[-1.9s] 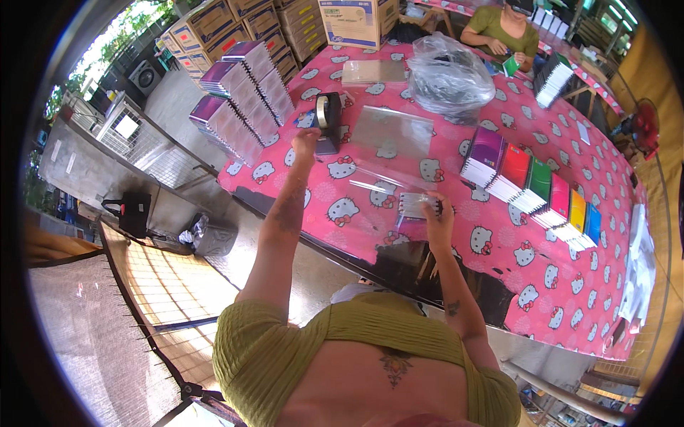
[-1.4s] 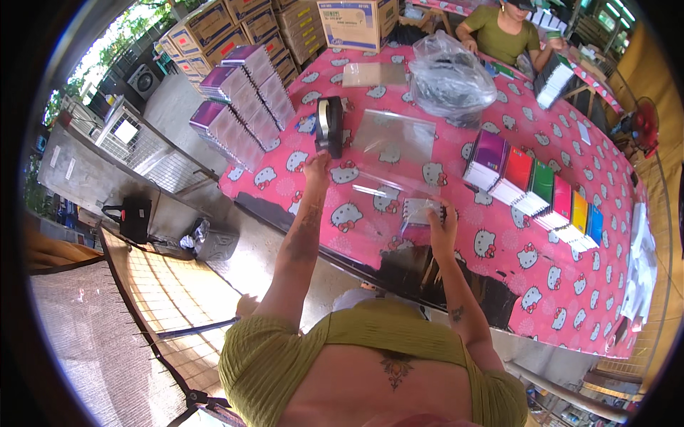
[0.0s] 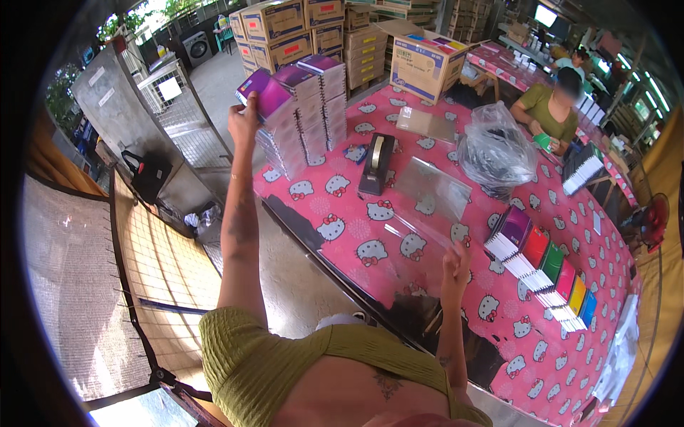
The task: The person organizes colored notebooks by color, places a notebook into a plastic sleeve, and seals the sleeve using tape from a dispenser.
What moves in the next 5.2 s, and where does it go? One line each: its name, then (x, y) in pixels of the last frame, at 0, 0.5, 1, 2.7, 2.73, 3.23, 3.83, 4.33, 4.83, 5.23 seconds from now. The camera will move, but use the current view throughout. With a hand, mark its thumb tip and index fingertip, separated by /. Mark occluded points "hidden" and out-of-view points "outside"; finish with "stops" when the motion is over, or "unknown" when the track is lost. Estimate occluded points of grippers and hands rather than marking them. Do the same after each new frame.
plastic-wrapped notebook bundle with purple cover: (265, 96) (292, 97) stops
pink spiral notebook: hidden hidden hidden (562, 276) (562, 276) (559, 277) (523, 349) (521, 351) hidden hidden
red spiral notebook: hidden hidden hidden (536, 249) (536, 249) (536, 249) (536, 249) (543, 252) (514, 342) (516, 342)
left hand: (259, 97)/(249, 109) (285, 110)/(279, 108) (565, 324)/(579, 313) (547, 292)/(555, 281) (545, 291)/(553, 282) (550, 293)/(554, 286) (495, 369)/(519, 350) (524, 260)/(529, 250) (520, 293)/(536, 273) (510, 239)/(522, 231)
right hand: (445, 258)/(458, 242) (484, 310)/(498, 301) (577, 335)/(587, 326) (547, 304)/(564, 288) (545, 302)/(562, 286) (558, 272)/(569, 270) (520, 352)/(539, 347) (545, 286)/(551, 274) (533, 349)/(541, 344) (518, 346)/(535, 342)

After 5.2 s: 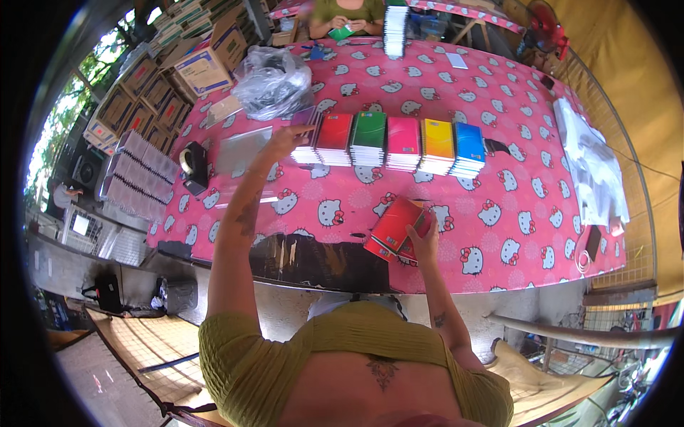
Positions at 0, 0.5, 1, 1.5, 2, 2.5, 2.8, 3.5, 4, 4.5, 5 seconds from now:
stack of assorted colored spiral notebooks: (399, 231) (399, 222) (375, 231) (335, 238) (340, 231) (349, 239) (303, 236) (263, 216) (266, 213) (253, 213) (253, 213)
purple spiral notebook: (306, 124) (402, 218) (370, 228) hidden hidden hidden hidden hidden hidden hidden hidden
left hand: (306, 141)/(313, 127) (405, 254)/(410, 233) (345, 243)/(345, 221) (333, 253)/(331, 215) (343, 249)/(336, 216) (350, 256)/(352, 213) (304, 242)/(289, 214) (254, 204)/(257, 209) (250, 202)/(252, 206) (246, 250)/(245, 245) (237, 241)/(237, 236)
right hand: (406, 226)/(432, 210) (414, 218)/(428, 213) (382, 225)/(379, 221) (341, 244)/(361, 209) (325, 244)/(352, 217) (338, 239)/(353, 218) (304, 249)/(311, 213) (284, 263)/(283, 240) (282, 211)/(288, 207) (284, 252)/(282, 247) (265, 244)/(267, 237)

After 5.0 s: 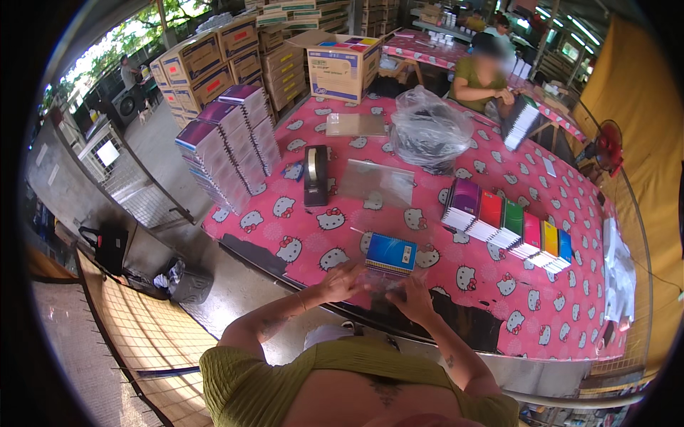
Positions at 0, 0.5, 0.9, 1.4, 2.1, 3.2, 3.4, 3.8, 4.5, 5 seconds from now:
clear plastic wrapping sheet: (385, 273) (388, 259) (387, 264) (394, 258) (394, 255) (394, 248) (391, 252) stops
left hand: (361, 278)/(364, 272) (357, 241)/(357, 240) (355, 242)/(356, 244) (416, 230)/(415, 229) (416, 240)/(411, 238) (390, 244)/(392, 242) (390, 258)/(393, 254) (387, 259)/(396, 250) (312, 185)/(308, 185) (305, 193)/(299, 193)
right hand: (397, 290)/(403, 284) (424, 261)/(420, 261) (376, 282)/(384, 262) (371, 282)/(380, 261) (372, 279)/(380, 259) (372, 277)/(379, 257) (373, 279)/(379, 259) (394, 274)/(405, 252) (397, 274)/(400, 258) (396, 274)/(400, 259)

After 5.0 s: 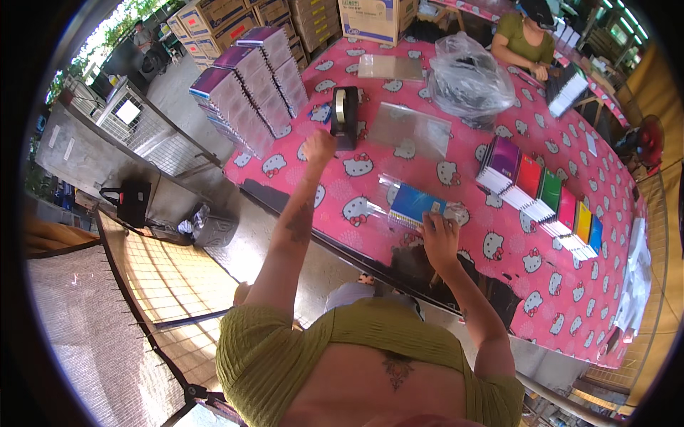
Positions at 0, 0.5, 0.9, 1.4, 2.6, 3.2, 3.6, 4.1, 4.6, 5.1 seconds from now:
left hand: (331, 136)/(325, 136) (324, 137)/(320, 138) (421, 201)/(408, 205) (420, 229)/(419, 216) (331, 127)/(330, 126) (336, 134)/(339, 136) (348, 154)/(347, 148) (405, 192)/(414, 188) (432, 198)/(445, 167) (420, 198)/(421, 191)
right hand: (421, 230)/(427, 214) (420, 227)/(426, 215) (419, 229)/(426, 216) (428, 199)/(432, 184) (413, 210)/(414, 196) (415, 210)/(419, 191) (412, 212)/(417, 194) (417, 209)/(430, 186) (423, 230)/(425, 208) (429, 198)/(433, 172)

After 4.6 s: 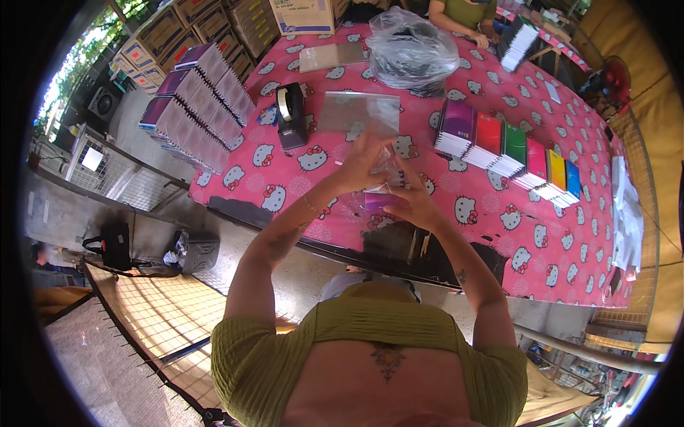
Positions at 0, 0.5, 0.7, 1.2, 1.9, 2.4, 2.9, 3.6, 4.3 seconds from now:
left hand: (389, 175)/(395, 141) (377, 177)/(378, 170) (373, 188)/(380, 170) (377, 175)/(376, 153) (281, 134)/(282, 133) (380, 173)/(374, 161) (386, 164)/(380, 152) (365, 196)/(356, 171) (286, 122)/(284, 124)
right hand: (387, 209)/(384, 187) (384, 176)/(384, 149) (390, 198)/(388, 176) (387, 181)/(393, 160) (390, 180)/(399, 164) (389, 181)/(401, 163) (412, 185)/(417, 177) (384, 201)/(395, 174) (374, 197)/(376, 182)

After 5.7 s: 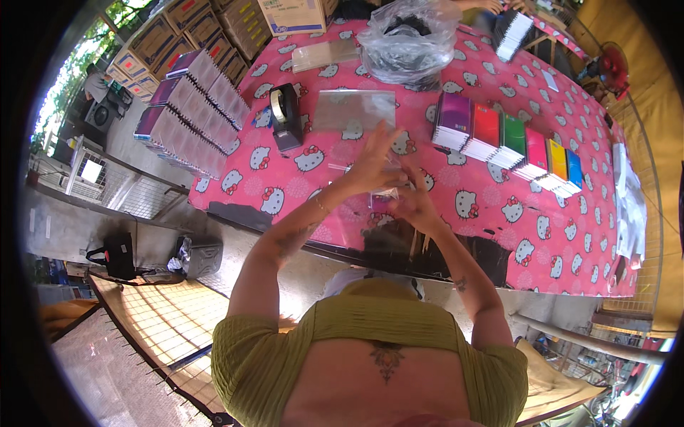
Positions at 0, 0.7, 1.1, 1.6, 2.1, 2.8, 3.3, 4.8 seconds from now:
stack of assorted colored spiral notebooks: (386, 190) (388, 193) (389, 190) (391, 190) (390, 189) (388, 191) (214, 184) (225, 199)
clear plastic wrapping sheet: (386, 186) (388, 188) (389, 184) (391, 184) (390, 184) (387, 189) (214, 184) (225, 199)
left hand: (400, 171)/(399, 135) (383, 200)/(386, 181) (384, 178)/(377, 162) (283, 124)/(283, 127) (351, 153)/(354, 148) (385, 197)/(378, 171) (244, 185)/(226, 178) (550, 177)/(561, 161)
right hand: (388, 206)/(387, 188) (392, 197)/(394, 173) (396, 183)/(401, 161) (399, 179)/(405, 164) (398, 180)/(405, 163) (390, 229)/(390, 220) (388, 235)/(387, 224) (571, 191)/(575, 181)

